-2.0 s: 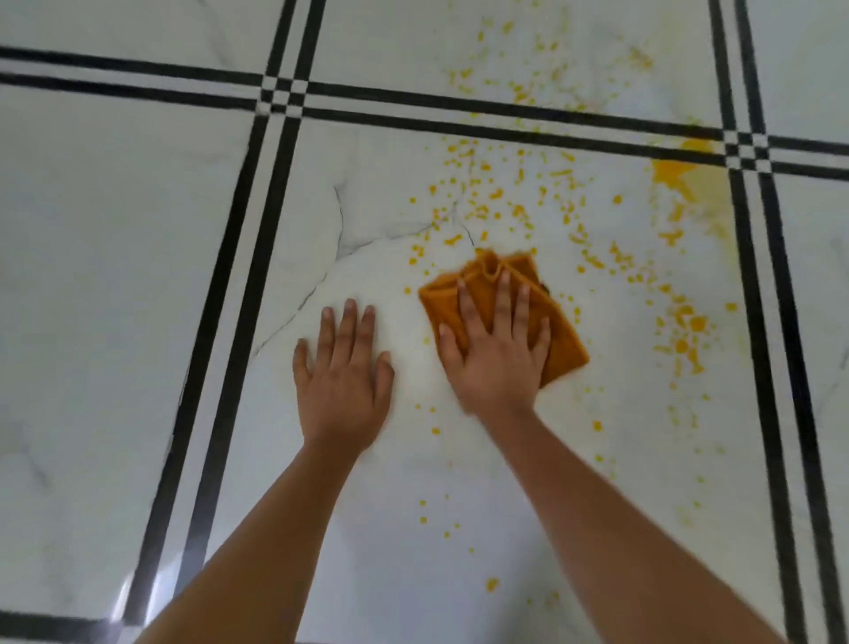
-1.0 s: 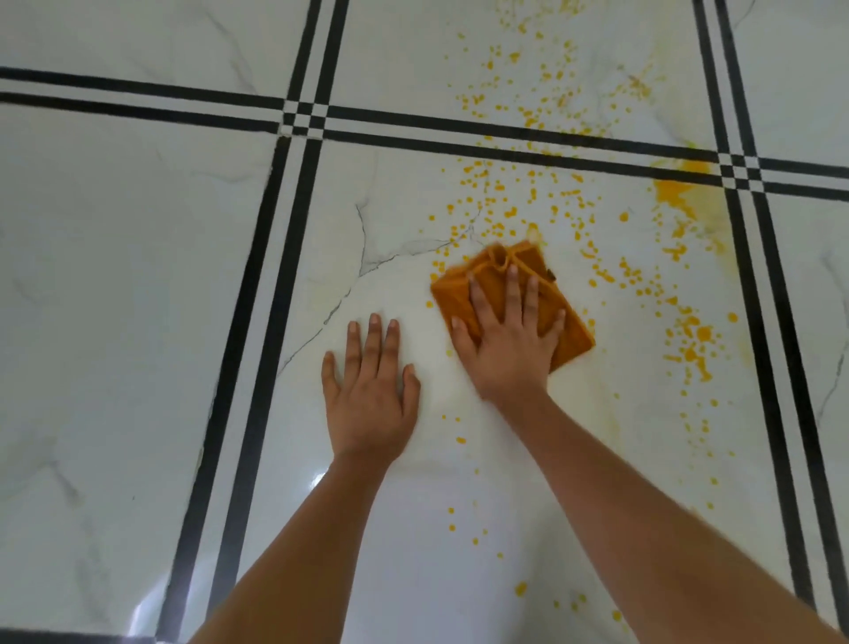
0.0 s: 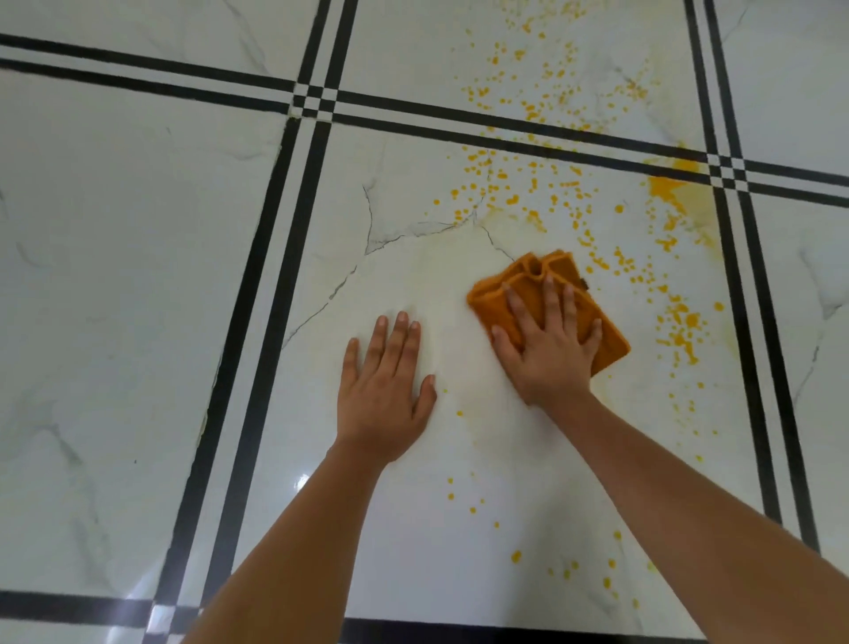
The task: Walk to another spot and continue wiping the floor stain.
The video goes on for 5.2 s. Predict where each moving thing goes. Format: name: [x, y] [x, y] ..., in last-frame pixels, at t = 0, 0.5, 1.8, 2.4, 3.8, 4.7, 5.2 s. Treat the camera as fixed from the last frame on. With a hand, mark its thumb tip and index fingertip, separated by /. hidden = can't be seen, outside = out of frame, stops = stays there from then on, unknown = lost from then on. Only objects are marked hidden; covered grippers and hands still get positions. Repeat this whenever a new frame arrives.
orange cloth rag: [548, 323] [595, 353] [744, 393] [688, 540] [578, 485] [475, 478] [508, 370]
left hand: [428, 376]/[409, 326] [480, 355]/[459, 308] [562, 388]/[552, 338] [535, 444]/[523, 387] [464, 492]/[428, 433] [523, 491]/[479, 416] [554, 386]/[523, 312]
right hand: [496, 326]/[509, 281] [555, 388]/[544, 342] [687, 386]/[706, 350] [632, 570]/[633, 504] [563, 475]/[577, 420] [596, 425]/[609, 379] [658, 392]/[677, 354]

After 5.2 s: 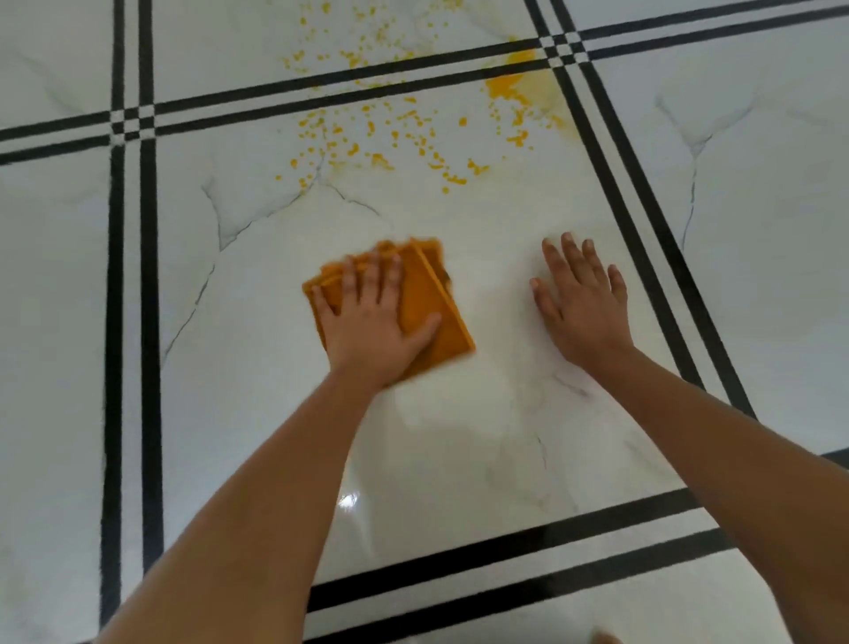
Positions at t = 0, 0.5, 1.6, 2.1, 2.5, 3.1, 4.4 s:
orange cloth rag: [390, 312] [486, 220] [524, 89] [523, 75] [542, 69] [562, 81] [546, 56]
left hand: [434, 311]/[389, 252] [531, 217]/[491, 163] [563, 101]/[559, 50] [567, 73]/[538, 28] [589, 64]/[548, 26] [604, 83]/[583, 34] [554, 19]/outside
right hand: [538, 282]/[548, 240] [591, 155]/[616, 122] [613, 87]/[630, 67] [628, 75]/[630, 60] [637, 59]/[638, 43] [636, 60]/[638, 43] [616, 58]/[624, 46]

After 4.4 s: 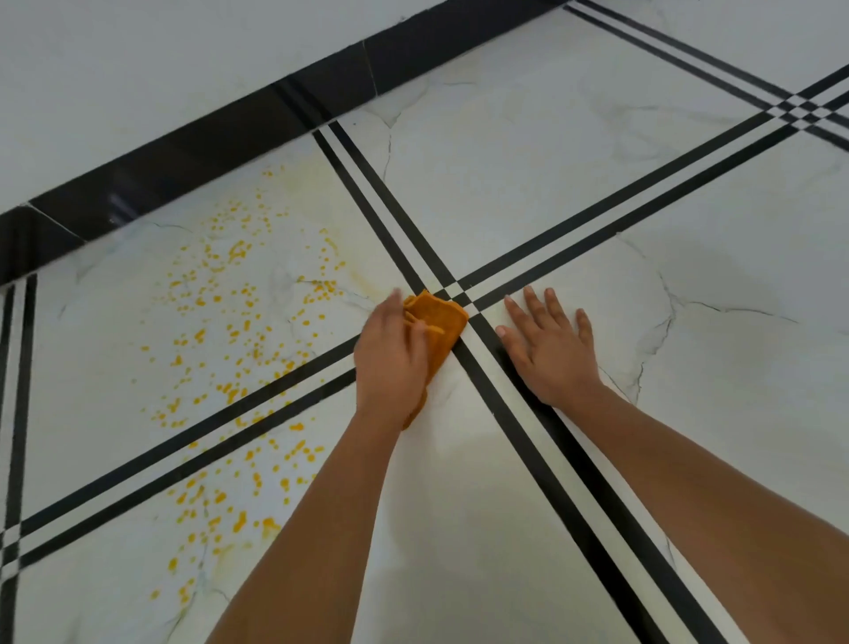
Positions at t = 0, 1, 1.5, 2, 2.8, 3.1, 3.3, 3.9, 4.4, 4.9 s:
orange cloth rag: [424, 345] [464, 329] [441, 297] [446, 327] [461, 361] [450, 369] [388, 402] [266, 393] [201, 490] [216, 479]
left hand: [418, 316]/[393, 284] [490, 351]/[491, 309] [464, 303]/[454, 271] [460, 342]/[432, 331] [377, 406]/[369, 370] [343, 431]/[340, 400] [319, 435]/[315, 400] [152, 502]/[151, 467] [77, 581]/[72, 539] [102, 625]/[96, 574]
right hand: [500, 327]/[507, 291] [522, 301]/[526, 267] [551, 290]/[552, 257] [494, 308]/[498, 302] [401, 363]/[425, 316] [409, 380]/[403, 338] [351, 427]/[338, 386] [218, 417]/[220, 379] [178, 544]/[157, 514] [170, 506]/[180, 453]

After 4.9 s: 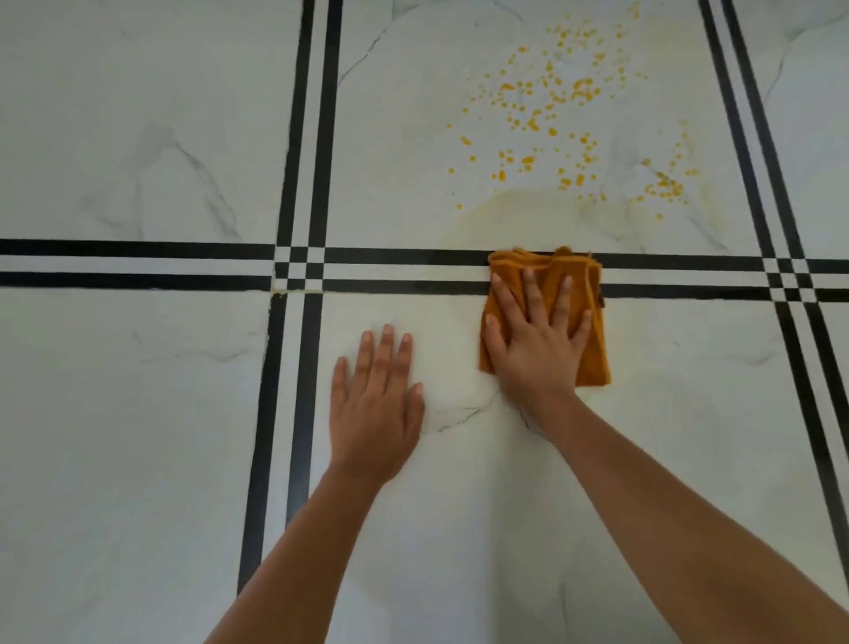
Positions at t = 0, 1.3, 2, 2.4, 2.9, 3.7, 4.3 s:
orange cloth rag: [545, 317] [663, 178] [690, 23] [637, 15] [529, 69] [542, 114] [609, 139]
left hand: [413, 382]/[400, 335] [577, 161]/[545, 135] [584, 71]/[533, 61] [578, 83]/[533, 77] [482, 104]/[429, 94] [476, 110]/[420, 99] [655, 139]/[626, 98]
right hand: [490, 316]/[501, 272] [641, 215]/[612, 190] [647, 22]/outside [597, 14]/outside [506, 96]/[474, 77] [522, 133]/[489, 116] [710, 86]/[684, 74]

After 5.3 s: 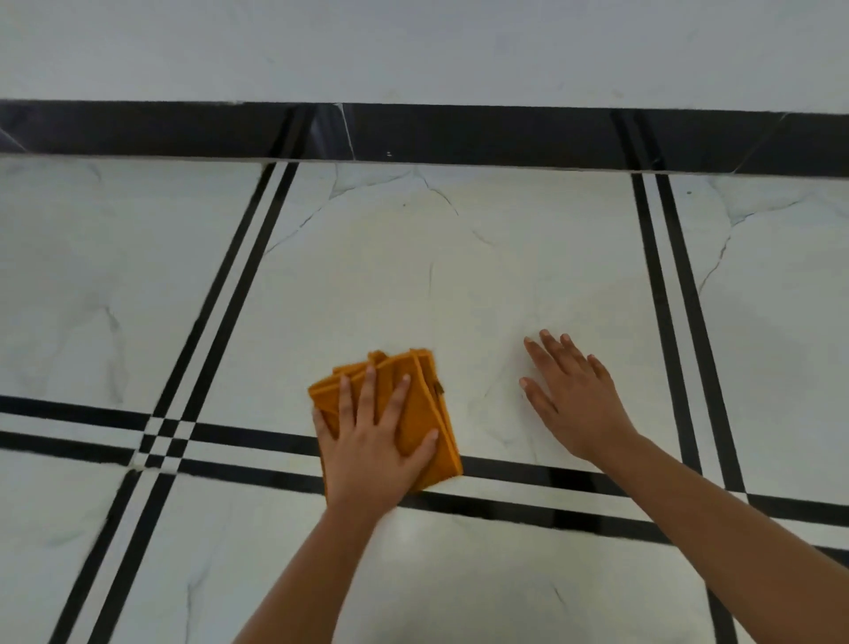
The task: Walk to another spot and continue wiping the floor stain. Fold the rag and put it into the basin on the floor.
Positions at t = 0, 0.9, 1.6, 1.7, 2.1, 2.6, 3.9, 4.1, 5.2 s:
orange cloth rag: [386, 424] [558, 373] [523, 359] [518, 365] [739, 340] hidden hidden hidden hidden
left hand: [433, 426]/[402, 371] [613, 401]/[605, 340] [533, 380]/[548, 377] [521, 376]/[537, 369] [664, 268]/[684, 329] unknown
right hand: [527, 375]/[531, 333] [655, 367]/[661, 335] [545, 346]/[546, 364] [551, 356]/[549, 358] [742, 231]/[720, 244] unknown

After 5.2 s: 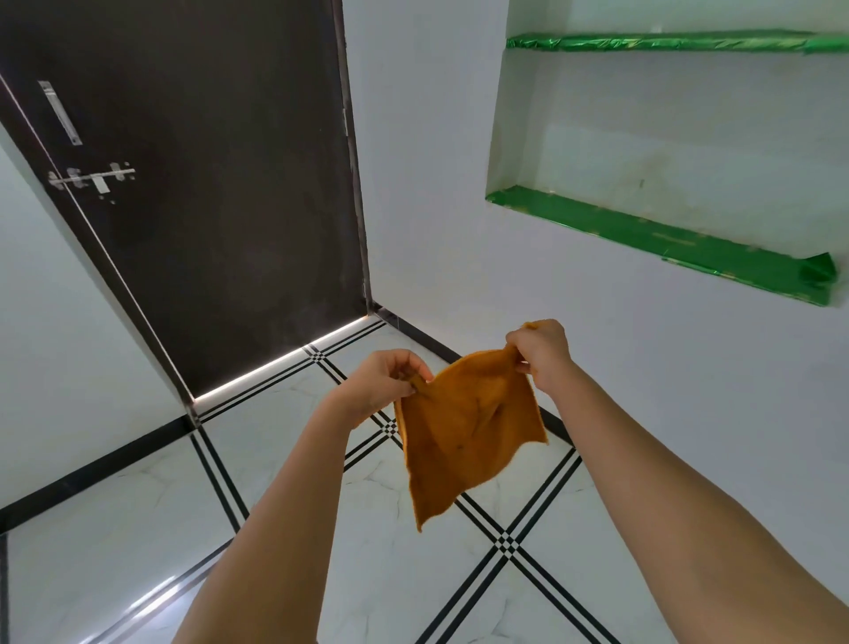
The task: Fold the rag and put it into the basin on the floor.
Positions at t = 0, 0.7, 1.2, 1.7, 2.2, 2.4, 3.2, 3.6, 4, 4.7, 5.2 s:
orange cloth rag: [466, 425] [437, 407] [434, 394] [436, 382] [446, 388] [452, 441] [445, 360] [422, 350] [419, 365] [567, 491] hidden
left hand: [411, 388]/[428, 381] [445, 336]/[445, 321] [422, 324]/[424, 323] [396, 297]/[397, 298] [422, 334]/[431, 357] [435, 413]/[437, 405] [420, 321]/[414, 324] [392, 285]/[389, 295] [399, 320]/[381, 322] [516, 424]/[515, 427] outside
right hand: [511, 347]/[517, 338] [450, 345]/[454, 317] [488, 352]/[484, 353] [465, 326]/[464, 322] [496, 313]/[480, 351] [476, 419]/[480, 381] [476, 311]/[481, 314] [451, 351]/[469, 316] [443, 342]/[446, 330] [587, 486]/[598, 473] unknown

